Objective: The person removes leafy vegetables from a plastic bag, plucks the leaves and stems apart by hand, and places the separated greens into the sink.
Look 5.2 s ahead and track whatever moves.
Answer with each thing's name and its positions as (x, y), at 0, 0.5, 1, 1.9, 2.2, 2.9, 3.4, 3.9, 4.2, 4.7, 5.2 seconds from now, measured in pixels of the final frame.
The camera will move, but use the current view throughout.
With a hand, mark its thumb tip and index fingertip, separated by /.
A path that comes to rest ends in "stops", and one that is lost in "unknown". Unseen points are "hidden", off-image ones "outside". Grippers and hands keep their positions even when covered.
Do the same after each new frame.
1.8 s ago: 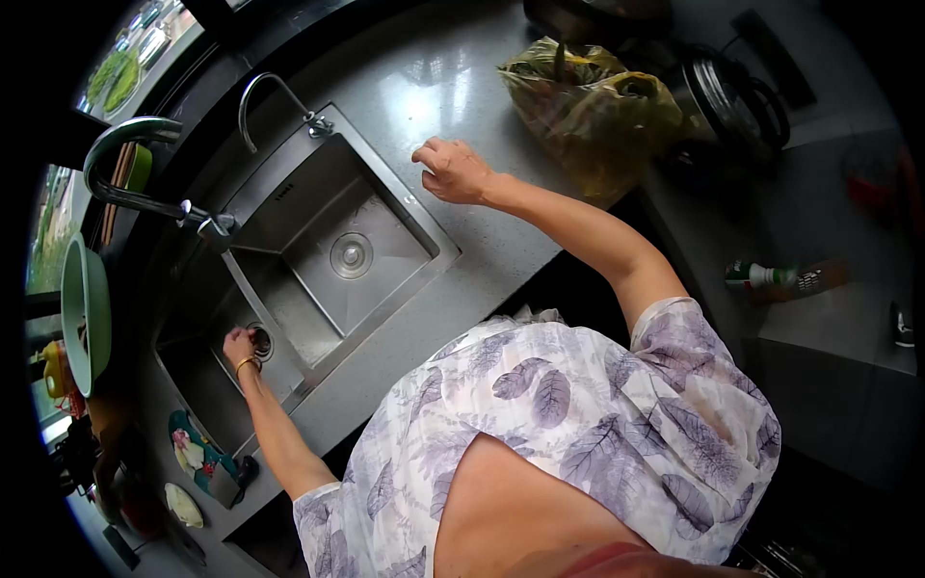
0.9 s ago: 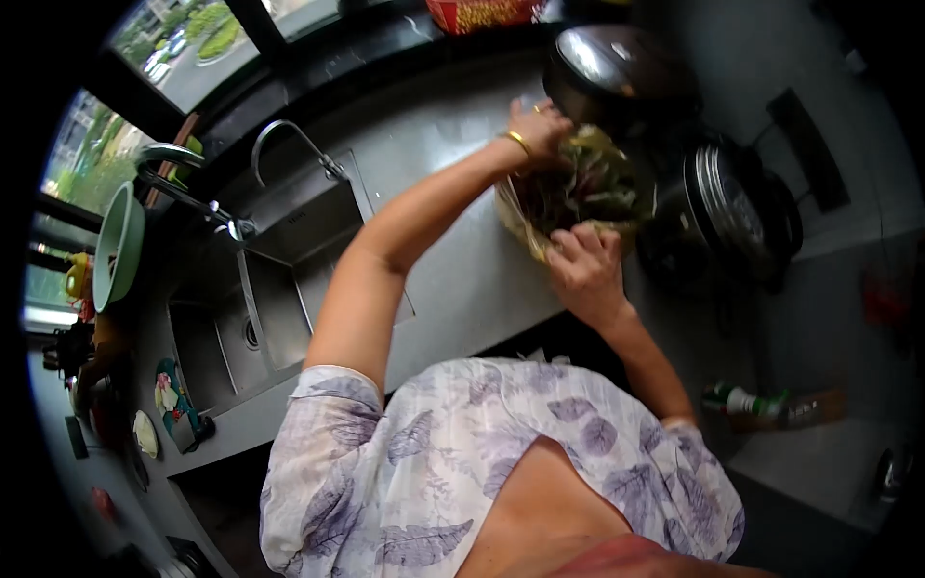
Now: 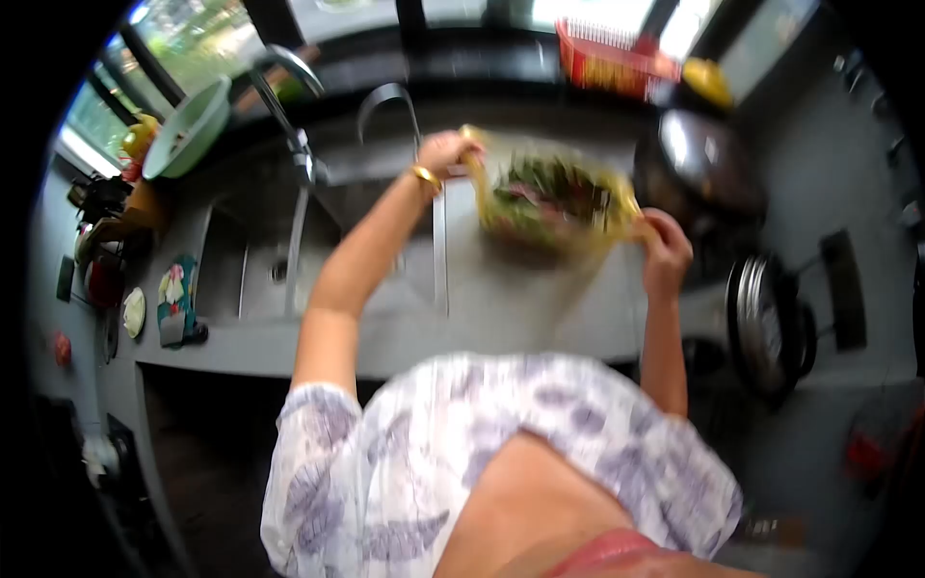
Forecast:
yellow plastic bag of greens: (554, 202) (569, 224) (555, 212) stops
bunch of purple-green leafy vegetables: (549, 197) (559, 221) (549, 204) (535, 218) stops
purple-green leafy sprig: hidden hidden hidden hidden (572, 196) (514, 221) (458, 250) (415, 251) (418, 241) (393, 236) (298, 246)
left hand: (468, 134)/(477, 142) (547, 189)/(562, 178) (520, 211)/(537, 194) (516, 267)/(522, 227) (504, 221)/(508, 205) (497, 229)/(500, 226) (451, 253)/(447, 244) (401, 245)/(396, 239) (405, 242)/(398, 237) (373, 233)/(372, 228) (278, 223)/(281, 224)
right hand: (645, 225)/(644, 214) (614, 266)/(617, 264) (590, 258)/(597, 249) (554, 257)/(560, 247) (601, 206)/(599, 206) (537, 214)/(534, 209) (474, 213)/(469, 214) (436, 215)/(430, 222) (428, 218)/(424, 228) (411, 213)/(412, 224) (401, 212)/(402, 209)

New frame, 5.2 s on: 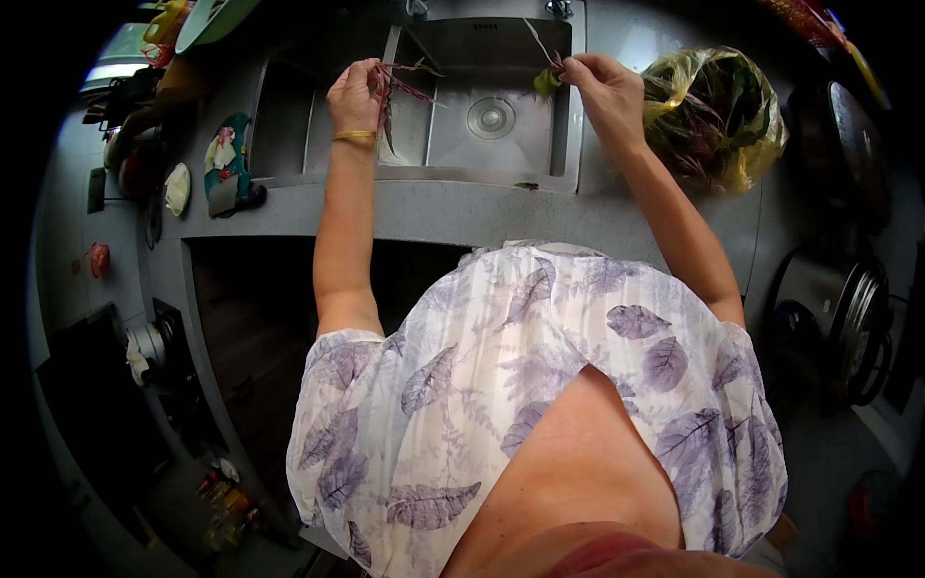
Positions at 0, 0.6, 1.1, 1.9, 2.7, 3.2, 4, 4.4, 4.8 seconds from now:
purple-green leafy sprig: (396, 87) (512, 128) (512, 128) (512, 128) (512, 128) (512, 128) (512, 128) (512, 128) hidden
purple-green leafy sprig: hidden hidden hidden (752, 145) (615, 125) (514, 91) (435, 66) (538, 128) hidden
left hand: (369, 59)/(373, 61) (529, 191)/(531, 173) (473, 128)/(470, 119) (585, 71)/(591, 59) (648, 94)/(655, 93) (553, 45)/(554, 50) (423, 63)/(433, 55) (463, 72)/(461, 66) (663, 118)/(674, 112)
right hand: (563, 63)/(560, 60) (719, 139)/(717, 124) (726, 182)/(729, 184) (776, 159)/(776, 156) (681, 90)/(684, 80) (569, 40)/(564, 45) (541, 101)/(538, 92) (642, 164)/(636, 150) (720, 201)/(725, 194)

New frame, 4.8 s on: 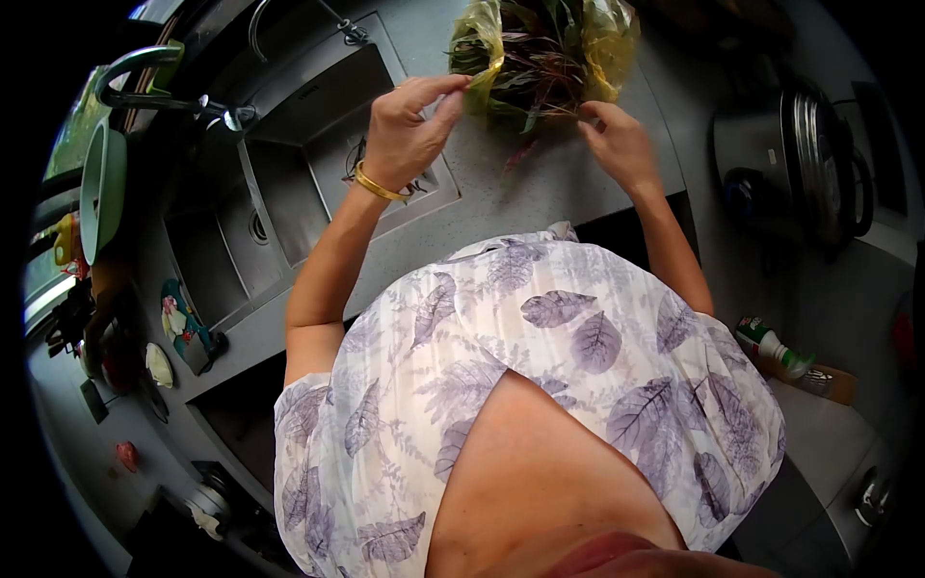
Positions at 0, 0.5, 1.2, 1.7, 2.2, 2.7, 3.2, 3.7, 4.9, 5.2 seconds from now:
purple-green leafy sprig: (549, 113) (523, 92) (393, 151) (353, 182) (357, 183) hidden hidden hidden hidden hidden
purple-green leafy sprig: hidden hidden hidden hidden hidden (539, 103) (504, 108) (396, 200) hidden hidden
left hand: (455, 93)/(464, 79) (445, 91)/(451, 75) (383, 105)/(388, 96) (330, 132)/(333, 130) (309, 151)/(295, 138) (490, 100)/(492, 91) (407, 80)/(412, 63) (403, 140)/(402, 129) (429, 95)/(423, 82) (563, 116)/(558, 38)
right hand: (586, 121)/(588, 111) (574, 86)/(575, 84) (401, 80)/(408, 73) (340, 125)/(344, 121) (407, 180)/(379, 166) (570, 103)/(578, 95) (549, 87)/(548, 80) (441, 113)/(426, 111) (564, 79)/(565, 64) (624, 85)/(623, 68)

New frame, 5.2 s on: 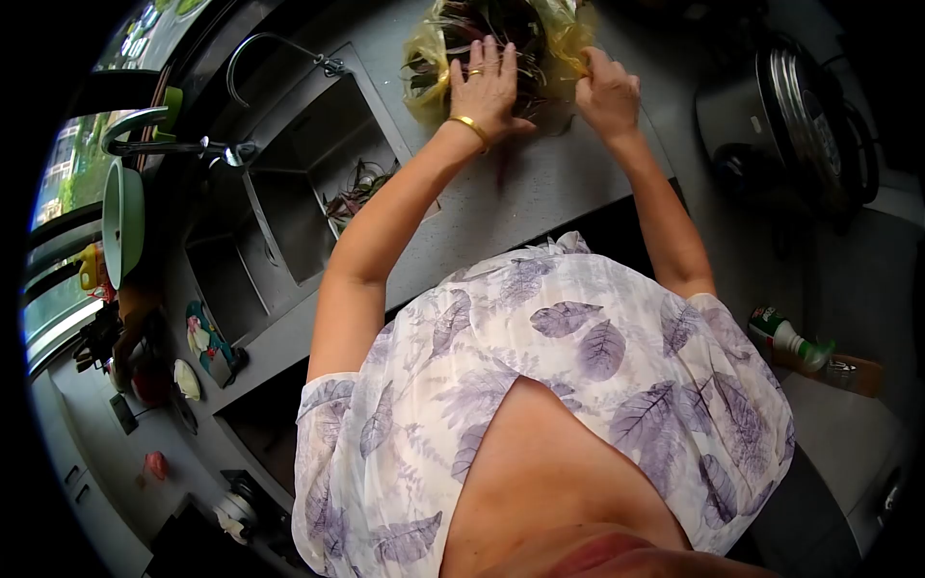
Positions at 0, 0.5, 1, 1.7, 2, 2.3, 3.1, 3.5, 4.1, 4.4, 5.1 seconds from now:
yellow plastic bag of greens: (500, 58) (509, 46) (521, 60) (493, 50) stops
bunch of purple-green leafy vegetables: (499, 69) (487, 55) (438, 88) (471, 110) (473, 113) (441, 173) stops
purple-green leafy sprig: hidden hidden hidden hidden (482, 72) (535, 44) (485, 91) (457, 106) (431, 155) (302, 222) hidden
left hand: (531, 120)/(509, 43) (460, 82)/(440, 41) (405, 80)/(417, 65) (441, 114)/(449, 93) (446, 118)/(443, 88) (452, 130)/(444, 89) (465, 93)/(459, 87) (454, 121)/(446, 111) (395, 157)/(401, 155) (269, 177)/(279, 172) (293, 180)/(277, 178)
right hand: (587, 78)/(582, 61) (605, 86)/(601, 75) (614, 92)/(608, 82) (524, 78)/(510, 57) (512, 69)/(504, 57) (607, 18)/(606, 12) (490, 44)/(492, 33) (456, 82)/(455, 71) (431, 119)/(433, 116) (345, 149)/(344, 142) (458, 78)/(454, 70)

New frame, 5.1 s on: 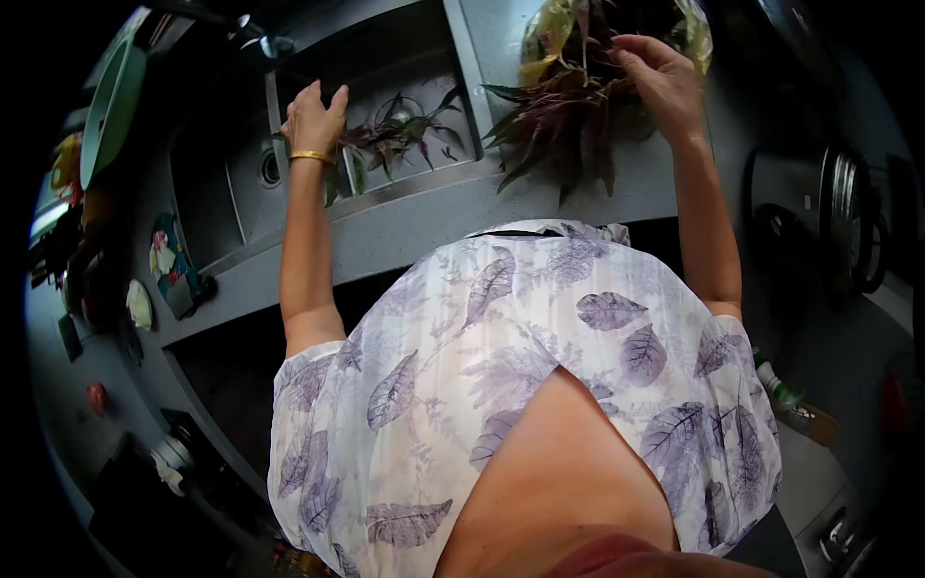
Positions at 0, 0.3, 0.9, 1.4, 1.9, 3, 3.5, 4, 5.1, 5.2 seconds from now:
purple-green leafy sprig: hidden hidden hidden (583, 95) (525, 93) (591, 99) (566, 106) (515, 119) (384, 106) (382, 110)
left hand: (346, 84)/(322, 77) (494, 73)/(495, 64) (575, 90)/(576, 67) (574, 99)/(578, 84) (512, 43)/(525, 31) (590, 95)/(582, 82) (570, 78)/(567, 79) (517, 38)/(511, 39) (415, 129)/(419, 126) (422, 125)/(428, 116)
right hand: (620, 51)/(612, 40) (615, 91)/(617, 81) (608, 106)/(605, 93) (610, 108)/(608, 96) (629, 93)/(625, 81) (602, 43)/(612, 60) (599, 47)/(605, 61) (545, 56)/(534, 60) (497, 157)/(493, 148) (482, 152)/(479, 148)

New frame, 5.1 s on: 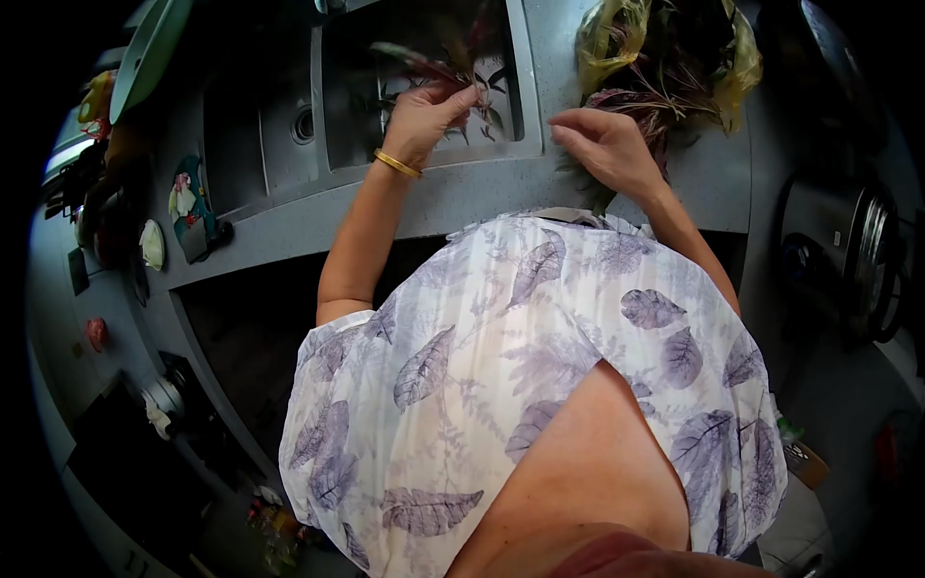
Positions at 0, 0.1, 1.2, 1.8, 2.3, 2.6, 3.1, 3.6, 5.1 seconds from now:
purple-green leafy sprig: (445, 64) (445, 65) (514, 114) (502, 149) (414, 107) hidden hidden hidden hidden
purple-green leafy sprig: hidden hidden hidden hidden hidden hidden (666, 100) (685, 47) (591, 97)
left hand: (474, 91)/(478, 90) (485, 86)/(492, 79) (528, 109)/(533, 99) (515, 115)/(514, 110) (391, 72)/(385, 65) (410, 69)/(402, 58) (639, 104)/(644, 95) (620, 123)/(628, 116) (584, 89)/(586, 100)
right hand: (559, 132)/(554, 123) (545, 124)/(541, 121) (552, 114)/(549, 120) (525, 113)/(526, 117) (504, 106)/(503, 87) (559, 112)/(553, 93) (681, 116)/(687, 112) (744, 97)/(741, 94) (642, 79)/(626, 80)

